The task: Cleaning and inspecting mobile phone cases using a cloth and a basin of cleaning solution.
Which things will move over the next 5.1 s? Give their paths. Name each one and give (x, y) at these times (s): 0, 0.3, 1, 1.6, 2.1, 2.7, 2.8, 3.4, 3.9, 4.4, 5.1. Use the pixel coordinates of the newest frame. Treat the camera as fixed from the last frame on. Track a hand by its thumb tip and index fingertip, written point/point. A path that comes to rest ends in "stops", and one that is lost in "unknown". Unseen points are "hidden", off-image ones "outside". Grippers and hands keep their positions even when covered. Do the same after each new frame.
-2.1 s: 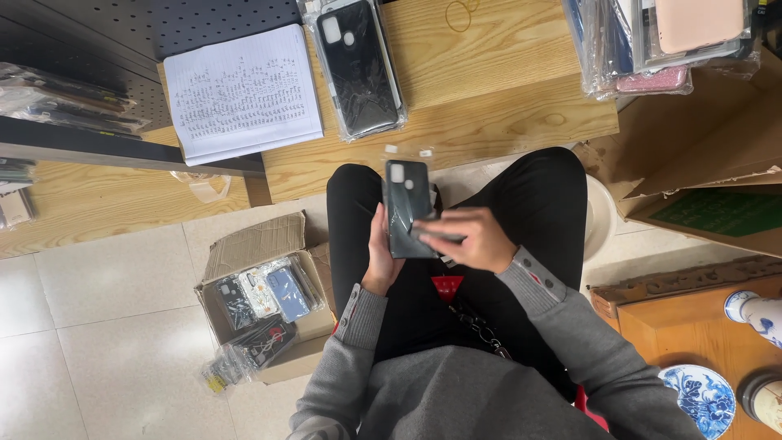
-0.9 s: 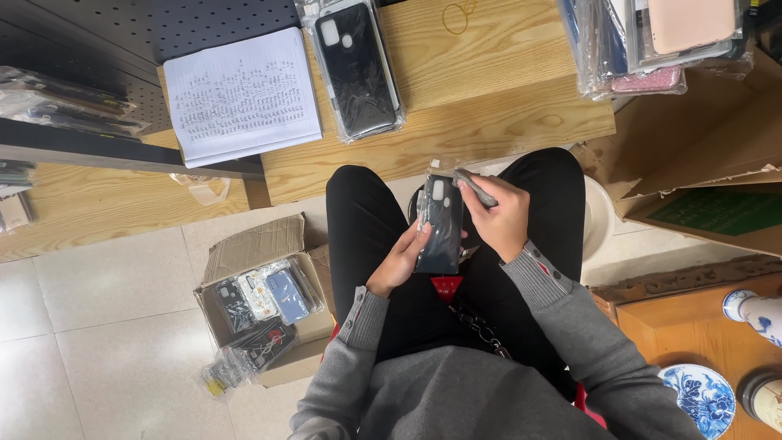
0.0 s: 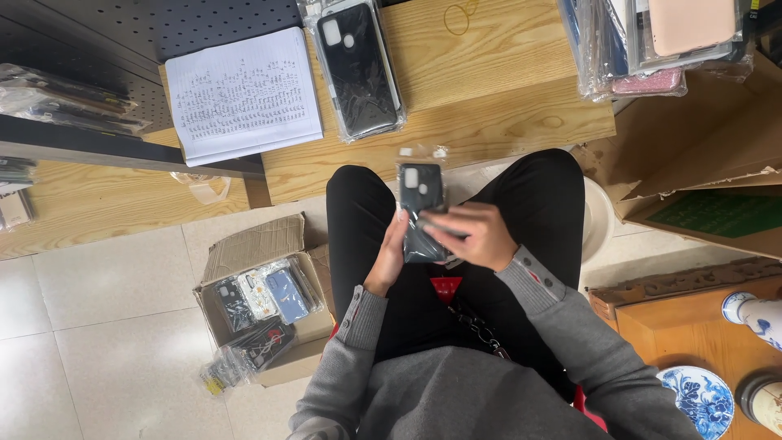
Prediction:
dark teal phone case in plastic sleeve: (422, 210) (437, 224) (436, 229) (417, 211) (403, 207) (396, 206) (399, 205) (416, 213) (419, 209) (435, 223) (437, 226)
gray cleaning cloth: (437, 226) (455, 207) (459, 202) (434, 224) (427, 239) (439, 236) (452, 212) (460, 207) (441, 226) (465, 200) (470, 203)
left hand: (408, 204)/(414, 185) (427, 215)/(441, 205) (418, 205)/(449, 205) (391, 208)/(423, 204) (380, 204)/(414, 197) (373, 201)/(409, 210) (374, 198)/(408, 208) (393, 202)/(429, 217) (391, 203)/(435, 202) (428, 216)/(450, 231) (439, 213)/(444, 186)
right hand: (429, 224)/(421, 221) (441, 205)/(438, 196) (445, 200)/(440, 191) (427, 226)/(420, 220) (419, 238)/(409, 232) (424, 231)/(419, 224) (434, 210)/(433, 207) (449, 202)/(445, 191) (430, 224)/(425, 216) (453, 193)/(450, 183) (451, 194)/(451, 185)

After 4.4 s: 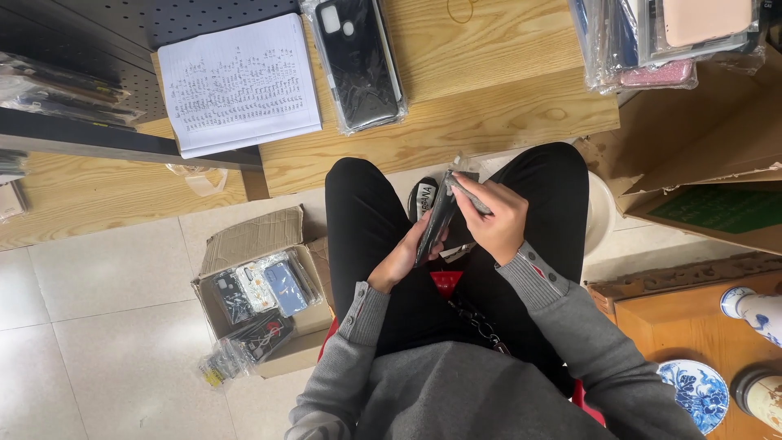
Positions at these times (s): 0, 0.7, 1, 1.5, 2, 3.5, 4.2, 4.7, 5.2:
dark teal phone case in plastic sleeve: (436, 218) (439, 220) (425, 207) (427, 224) (415, 225) (457, 253) (449, 243) (436, 225) (433, 220)
gray cleaning cloth: (468, 194) (473, 198) (475, 207) (473, 240) (460, 279) (505, 239) (494, 240) (431, 257) (430, 252)
left hand: (429, 210)/(451, 225) (441, 208)/(446, 180) (427, 214)/(398, 173) (422, 229)/(425, 215) (417, 231)/(415, 215) (427, 250)/(474, 248) (419, 240)/(463, 234) (401, 228)/(438, 206) (391, 227)/(432, 204)
right hand: (455, 188)/(453, 178) (453, 189)/(453, 180) (456, 199)/(456, 191) (453, 230)/(453, 221) (446, 279)/(435, 273) (490, 233)/(492, 224) (495, 241)/(507, 228) (434, 273)/(424, 265) (445, 266)/(423, 262)

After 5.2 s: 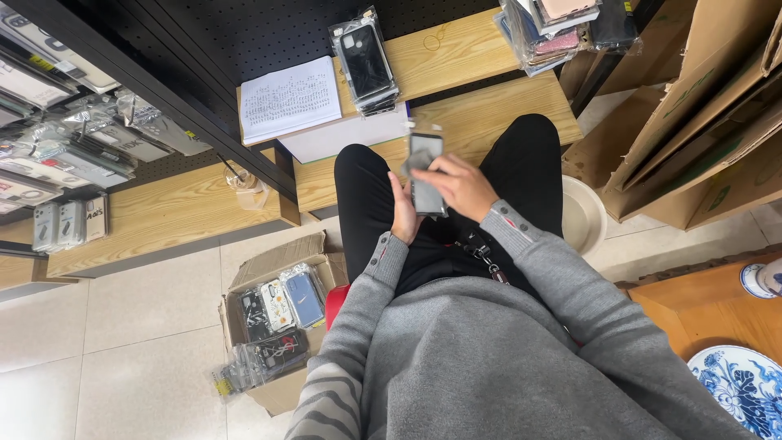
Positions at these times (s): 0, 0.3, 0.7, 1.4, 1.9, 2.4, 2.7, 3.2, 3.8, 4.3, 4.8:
dark teal phone case in plastic sleeve: (426, 174) (416, 169) (436, 179) (436, 177) (413, 169) (428, 172) (411, 168) (437, 176) (432, 176) (433, 177) (414, 169)
gray cleaning cloth: (418, 164) (407, 179) (436, 143) (441, 139) (418, 164) (441, 142) (425, 158) (455, 133) (436, 144) (435, 145) (410, 175)
left hand: (392, 173)/(426, 167) (381, 171)/(416, 170) (404, 169)/(440, 165) (401, 168)/(440, 164) (385, 167)/(408, 158) (398, 166)/(426, 160) (384, 166)/(405, 157) (402, 169)/(445, 172) (405, 169)/(440, 164) (408, 165)/(440, 162) (386, 161)/(412, 156)
right hand: (431, 176)/(414, 175) (423, 190)/(408, 190) (446, 160)/(431, 153) (451, 157)/(436, 150) (435, 177)/(418, 176) (449, 159)/(436, 153) (437, 171)/(424, 166) (459, 150)/(449, 139) (444, 164)/(431, 158) (445, 162)/(428, 155) (422, 188)/(407, 186)

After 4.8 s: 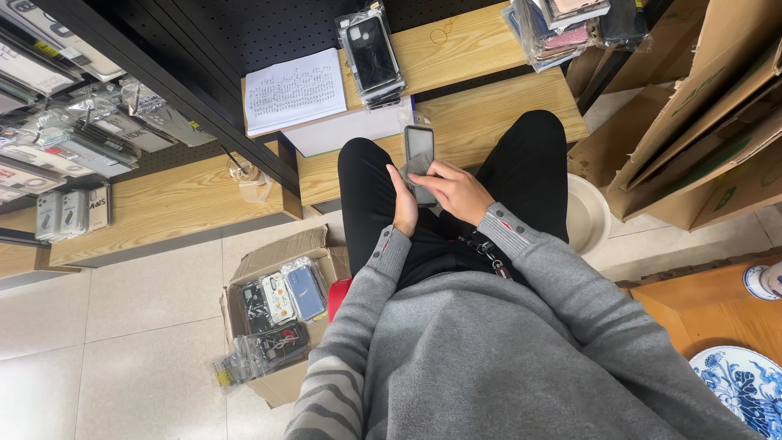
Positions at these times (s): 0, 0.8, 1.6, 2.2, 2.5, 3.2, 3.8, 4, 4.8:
dark teal phone case in plastic sleeve: (420, 164) (422, 163) (425, 165) (434, 162) (424, 168) (432, 173) (403, 163) (415, 144) (469, 64)
gray cleaning cloth: (415, 170) (425, 160) (428, 157) (452, 134) (451, 133) (444, 141) (455, 199) (457, 189) (491, 86)
left hand: (392, 155)/(418, 151) (392, 162)/(418, 151) (393, 163)/(424, 157) (431, 165)/(423, 156) (441, 170)/(431, 160) (430, 168)/(427, 158) (401, 158)/(391, 149) (386, 164)/(394, 155) (413, 165)/(432, 162)
right hand: (428, 183)/(413, 181) (437, 176)/(425, 173) (439, 172)/(425, 166) (462, 145)/(451, 132) (466, 141)/(455, 127) (446, 160)/(435, 151) (427, 180)/(428, 184) (440, 156)/(439, 158) (480, 63)/(489, 62)

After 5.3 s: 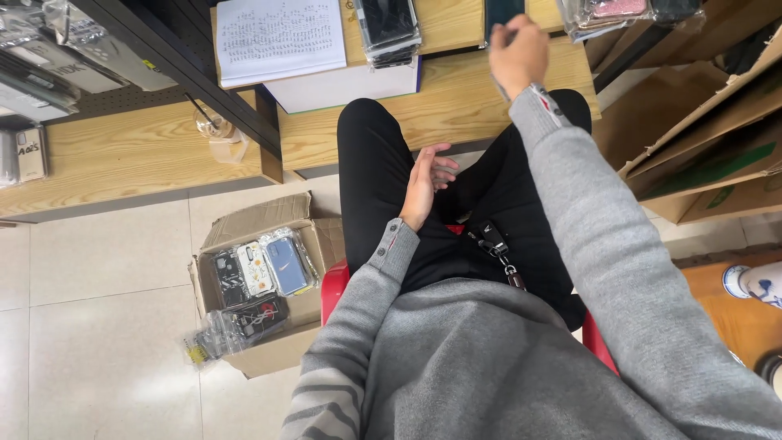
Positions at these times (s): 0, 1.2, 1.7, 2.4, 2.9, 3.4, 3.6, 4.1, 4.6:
gray cleaning cloth: (503, 61) (450, 128) (485, 141) (453, 135) (431, 162) (448, 147) (435, 161) (462, 135) (467, 133)
black phone case in plastic sleeve: (387, 15) (398, 78) (414, 143) (443, 154) (412, 142) (434, 152) (420, 148) (445, 157) (446, 160)
left hand: (430, 150)/(451, 147) (364, 138)/(407, 117) (385, 130)/(419, 119) (417, 132)/(444, 133) (382, 129)/(420, 125) (407, 132)/(439, 133) (391, 130)/(425, 127) (424, 137)/(447, 137) (425, 142)/(440, 142)
right hand: (498, 27)/(498, 38) (429, 91)/(435, 98) (480, 131)/(493, 115) (454, 154)/(445, 142) (437, 175)/(426, 172) (444, 164)/(436, 158) (439, 175)/(429, 171) (459, 154)/(450, 145) (463, 148)/(454, 135)

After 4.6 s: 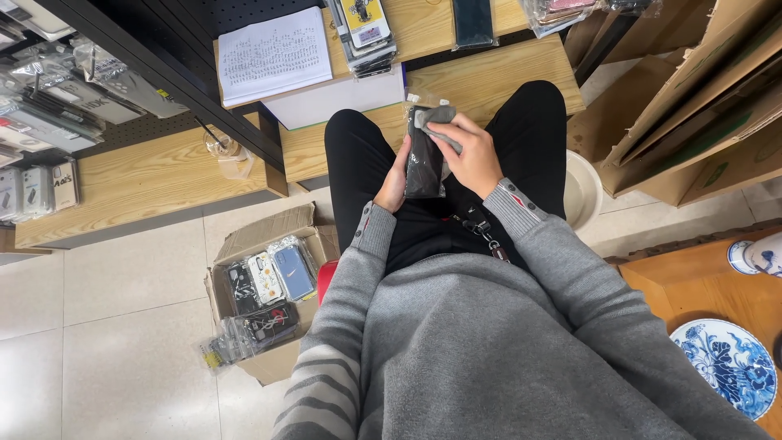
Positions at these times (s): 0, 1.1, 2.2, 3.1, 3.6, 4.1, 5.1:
gray cleaning cloth: (436, 120) (439, 119) (442, 116) (433, 124) (427, 145) (444, 125) (451, 119)
black phone case in plastic sleeve: (425, 150) (429, 160) (429, 155) (410, 141) (390, 138) (413, 145) (421, 149)
left hand: (405, 136)/(421, 137) (408, 141)/(446, 150) (420, 136)/(428, 130) (407, 135)/(408, 130) (386, 132)/(394, 133) (408, 139)/(416, 139) (415, 144)/(422, 144)
right hand: (434, 135)/(424, 123) (434, 137)/(424, 127) (438, 131)/(430, 118) (432, 134)/(423, 126) (421, 152)/(415, 145) (436, 131)/(432, 123) (445, 122)/(441, 113)

